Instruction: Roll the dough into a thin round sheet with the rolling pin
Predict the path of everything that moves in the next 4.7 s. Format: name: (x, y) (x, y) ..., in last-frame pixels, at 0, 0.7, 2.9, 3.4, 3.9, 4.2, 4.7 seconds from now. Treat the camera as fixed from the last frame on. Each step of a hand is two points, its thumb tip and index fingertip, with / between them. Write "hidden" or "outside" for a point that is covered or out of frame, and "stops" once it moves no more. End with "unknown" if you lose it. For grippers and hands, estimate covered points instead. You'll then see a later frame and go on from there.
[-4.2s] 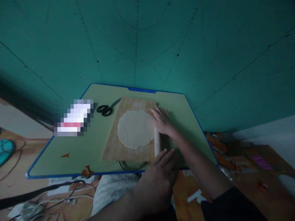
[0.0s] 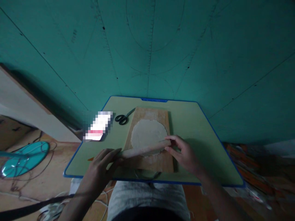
wooden rolling pin: (143, 150) (145, 150) (150, 144) (150, 144) (151, 144) (149, 143) (148, 132)
right hand: (165, 147)/(164, 140) (166, 145)/(165, 140) (179, 139)/(177, 139) (179, 139)/(176, 139) (177, 141)/(175, 140) (174, 141)/(170, 137) (163, 128)/(164, 120)

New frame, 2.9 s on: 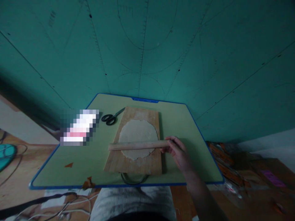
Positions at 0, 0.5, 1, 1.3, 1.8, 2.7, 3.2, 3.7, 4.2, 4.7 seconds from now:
wooden rolling pin: (139, 145) (139, 146) (140, 145) (138, 144) (137, 132) (143, 132) (145, 122) (138, 134) (137, 126) (138, 122)
right hand: (168, 140)/(166, 140) (168, 140)/(166, 140) (166, 141)/(164, 141) (163, 142)/(160, 138) (153, 128)/(154, 121) (151, 134)/(153, 124) (158, 114)/(157, 112) (143, 137)/(148, 126) (141, 118)/(143, 112) (143, 114)/(144, 111)

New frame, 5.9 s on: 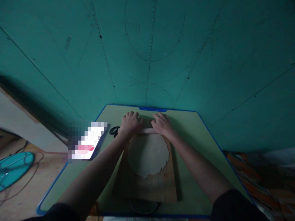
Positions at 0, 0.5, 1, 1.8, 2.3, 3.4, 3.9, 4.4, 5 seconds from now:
wooden rolling pin: (146, 131) (147, 140) (147, 143) (146, 128) (146, 133) (150, 130) (148, 143) (155, 146) (163, 139)
left hand: (141, 118)/(138, 117) (140, 135)/(136, 130) (141, 141)/(135, 131) (139, 115)/(138, 114) (139, 124)/(137, 122) (150, 117)/(145, 113) (143, 131)/(145, 123) (158, 128)/(159, 122) (168, 115)/(166, 117)
right hand: (154, 121)/(153, 117) (155, 138)/(154, 130) (156, 144)/(156, 132) (154, 117)/(153, 114) (153, 126)/(153, 124) (159, 126)/(158, 122) (153, 156)/(154, 138) (158, 164)/(155, 145) (172, 148)/(170, 139)

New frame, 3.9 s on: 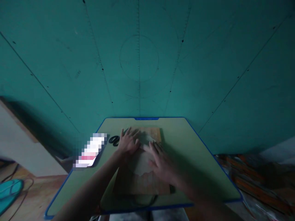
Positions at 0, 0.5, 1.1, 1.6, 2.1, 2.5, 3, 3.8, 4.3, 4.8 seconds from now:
wooden rolling pin: (143, 148) (150, 149) (157, 143) (149, 147) (154, 141) (156, 137) (147, 150) (129, 152) (130, 154) (129, 148)
left hand: (138, 138)/(140, 131) (151, 134)/(152, 129) (159, 122)/(158, 124) (146, 134)/(146, 133) (155, 127)/(153, 126) (157, 126)/(156, 124) (145, 162)/(145, 149) (127, 159)/(128, 147) (123, 164)/(128, 151) (119, 165)/(121, 156)
right hand: (148, 158)/(148, 142) (153, 165)/(149, 147) (165, 150)/(163, 143) (152, 162)/(152, 146) (161, 145)/(162, 136) (165, 142)/(161, 136) (156, 152)/(158, 140) (125, 136)/(121, 129) (130, 137)/(127, 131) (152, 145)/(149, 136)

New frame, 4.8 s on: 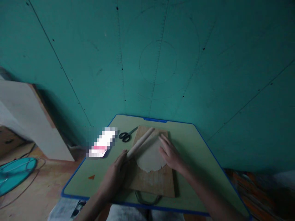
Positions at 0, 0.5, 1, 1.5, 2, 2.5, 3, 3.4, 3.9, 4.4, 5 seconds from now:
wooden rolling pin: (137, 145) (131, 139) (130, 140) (132, 140) (132, 139) stops
round sheet of dough: (152, 153) (152, 153) (152, 154) (152, 158) (152, 157) (150, 159) (151, 162) (152, 166) stops
left hand: (127, 161)/(129, 152) (123, 158)/(123, 151) (123, 158)/(123, 151) (125, 158)/(124, 152) (124, 157)/(124, 151) (123, 157)/(123, 151) stops
right hand: (159, 147)/(157, 137) (140, 158)/(142, 142) (140, 164)/(144, 147) (143, 158)/(144, 145) (141, 160)/(144, 144) (139, 163)/(142, 145) (140, 170)/(143, 149) (143, 196)/(143, 197) (146, 215)/(145, 219) (146, 214)/(147, 215) (154, 217)/(148, 217)

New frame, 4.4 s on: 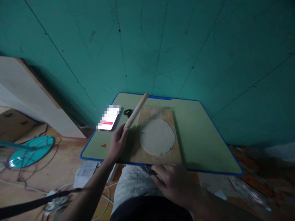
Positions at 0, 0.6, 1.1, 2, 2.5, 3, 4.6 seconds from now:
right hand: (154, 171)/(154, 171) (160, 173)/(155, 174) (159, 175)/(156, 181) (159, 175)/(154, 174) (180, 145)/(174, 144) (177, 154)/(172, 139) (153, 137)/(152, 126)

